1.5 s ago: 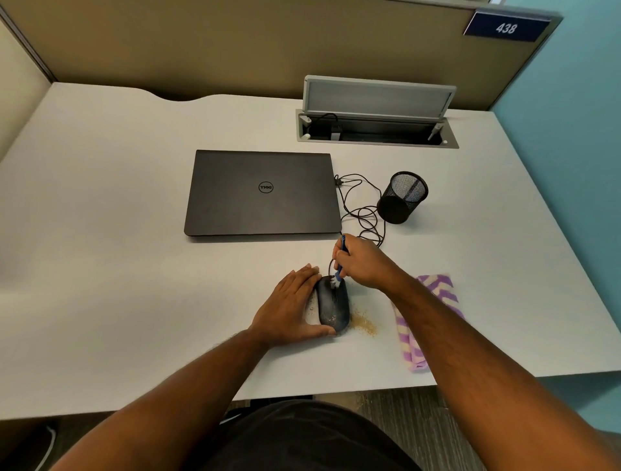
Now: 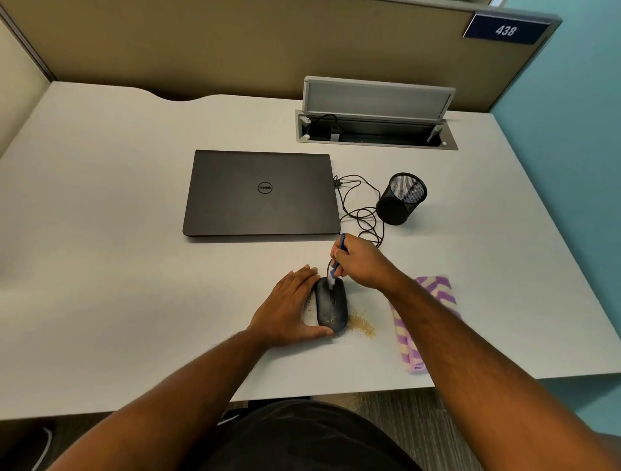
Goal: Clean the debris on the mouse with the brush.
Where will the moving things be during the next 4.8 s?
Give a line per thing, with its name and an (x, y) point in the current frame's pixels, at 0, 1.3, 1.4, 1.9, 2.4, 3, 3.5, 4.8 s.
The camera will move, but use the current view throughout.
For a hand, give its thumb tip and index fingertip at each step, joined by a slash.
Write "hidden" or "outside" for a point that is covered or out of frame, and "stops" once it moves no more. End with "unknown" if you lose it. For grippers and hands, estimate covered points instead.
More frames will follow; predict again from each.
small blue brush: (337, 260) (335, 269) (332, 281) (341, 267) (345, 274) (339, 261) (326, 269) (358, 274)
right hand: (336, 249)/(335, 252) (330, 267)/(327, 269) (328, 276)/(328, 278) (340, 260)/(338, 264) (342, 265)/(339, 271) (338, 257)/(333, 261) (323, 266)/(321, 268) (356, 266)/(354, 271)

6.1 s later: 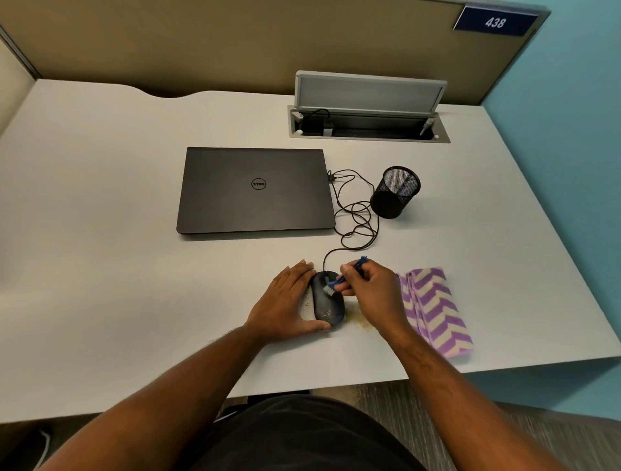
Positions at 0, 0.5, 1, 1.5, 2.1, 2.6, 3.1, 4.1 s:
small blue brush: (345, 276) (340, 273) (337, 288) (329, 293) (331, 299) (341, 312) (341, 292) (348, 292)
right hand: (347, 265)/(344, 271) (338, 262)/(341, 270) (335, 280)/(336, 285) (329, 291)/(323, 290) (328, 299)/(321, 297) (343, 310)/(335, 310) (341, 293)/(332, 291) (346, 293)/(341, 291)

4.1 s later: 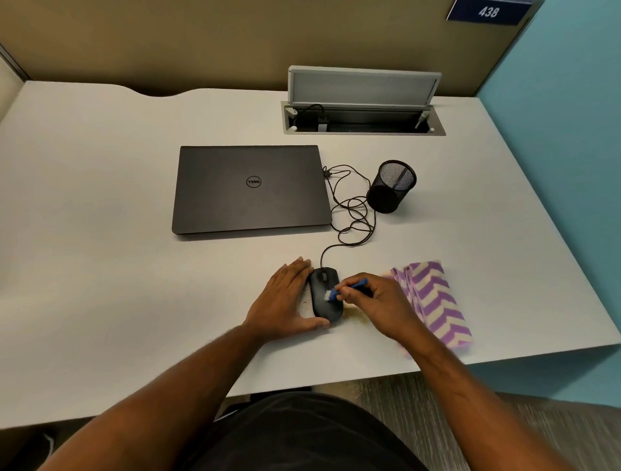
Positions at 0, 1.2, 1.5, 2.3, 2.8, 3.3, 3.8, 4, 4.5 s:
small blue brush: (345, 288) (346, 254) (334, 249) (324, 253) (316, 265) (321, 274) (332, 269) (335, 263) (346, 260)
right hand: (344, 289)/(339, 287) (344, 249)/(341, 250) (334, 242)/(330, 246) (323, 246)/(322, 250) (312, 259)/(313, 263) (317, 270)/(317, 271) (330, 265)/(326, 268) (334, 259)/(331, 262) (341, 255)/(340, 259)

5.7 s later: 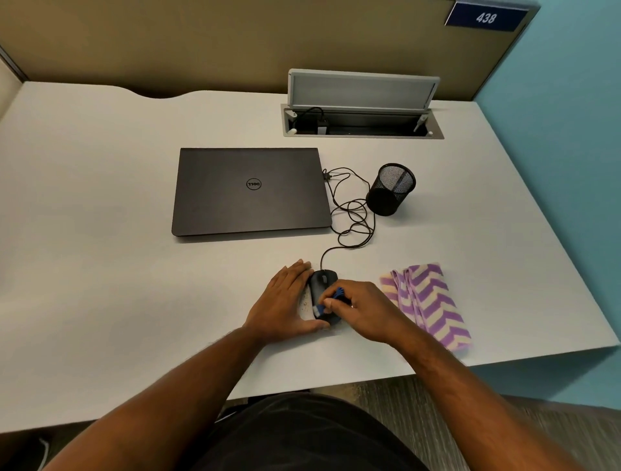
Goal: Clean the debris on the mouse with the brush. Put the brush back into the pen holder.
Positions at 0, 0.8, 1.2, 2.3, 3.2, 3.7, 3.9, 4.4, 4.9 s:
small blue brush: (330, 301) (348, 285) (360, 292) (374, 268) (383, 244) (386, 234) (388, 242) stops
left hand: (330, 321)/(311, 266) (330, 321)/(311, 266) (331, 322)/(312, 266) (330, 323)/(311, 265) (331, 321)/(311, 266) (331, 321)/(312, 266) (331, 321)/(312, 266) (334, 325)/(311, 260) (343, 321)/(325, 260)
right hand: (327, 300)/(322, 298) (346, 280)/(342, 284) (356, 288)/(352, 296) (373, 268)/(373, 263) (378, 262)/(385, 244) (379, 252)/(386, 237) (394, 239)/(396, 225) (381, 299)/(428, 279) (408, 302)/(427, 282)

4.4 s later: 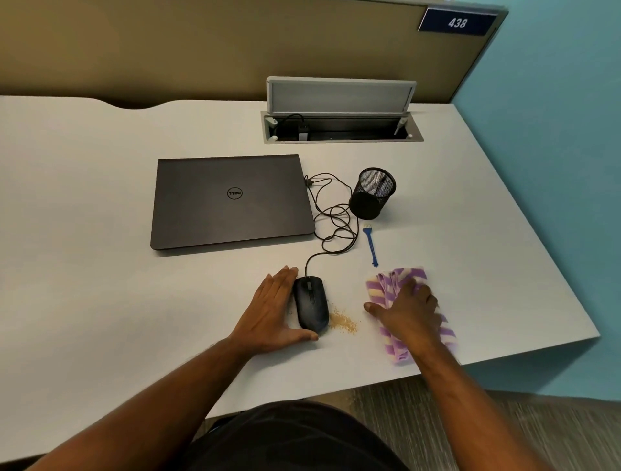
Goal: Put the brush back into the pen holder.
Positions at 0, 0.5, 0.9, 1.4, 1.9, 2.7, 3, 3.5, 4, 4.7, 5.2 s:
black wired mouse: (311, 304) (312, 300) (301, 256) (300, 238) (301, 245) (306, 253) (312, 264) (318, 289) stops
purple and white chevron cloth: (409, 315) (414, 314) (352, 293) (308, 283) (300, 313) (391, 311) (400, 311) (428, 375) (456, 408) (425, 306) (417, 319)
left hand: (320, 333)/(295, 268) (328, 329)/(309, 268) (316, 279)/(295, 224) (313, 258)/(296, 206) (315, 266)/(299, 217) (322, 275)/(303, 226) (326, 288)/(310, 234) (331, 316)/(313, 257) (331, 320)/(312, 262) stops
right hand: (366, 303)/(412, 281) (394, 305)/(412, 284) (356, 287)/(347, 273) (289, 283)/(289, 260) (289, 323)/(281, 322) (376, 321)/(368, 323) (395, 310)/(388, 307) (424, 373)/(411, 382) (455, 392)/(448, 397) (423, 304)/(428, 291) (373, 313)/(410, 288)

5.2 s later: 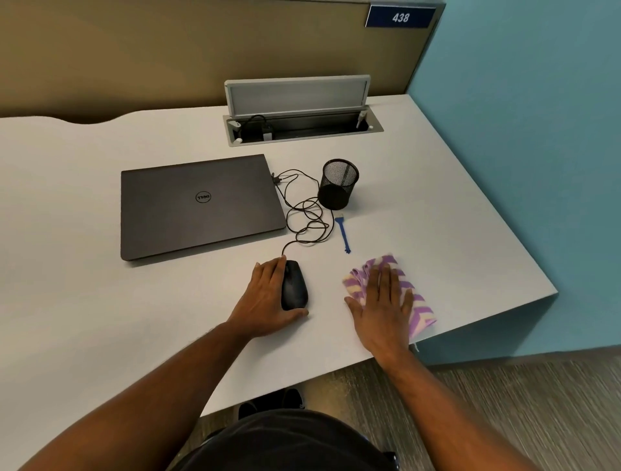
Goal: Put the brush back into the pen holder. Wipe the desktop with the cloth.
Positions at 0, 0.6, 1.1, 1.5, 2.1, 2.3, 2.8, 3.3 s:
small blue brush: (343, 234) (343, 234) (343, 234) (341, 230) (367, 173) (358, 164) (344, 176) (347, 169)
left hand: (309, 309)/(283, 256) (310, 305)/(283, 254) (304, 267)/(287, 235) (302, 257)/(290, 233) (324, 202)/(310, 168) (338, 185)/(323, 149) (342, 182)/(336, 152) (343, 182)/(337, 152)
right hand: (349, 297)/(381, 269) (352, 278)/(380, 258) (346, 248)/(355, 248) (346, 247)/(355, 247) (392, 180)/(391, 176) (378, 174)/(378, 164) (350, 186)/(354, 173) (346, 176)/(347, 173)

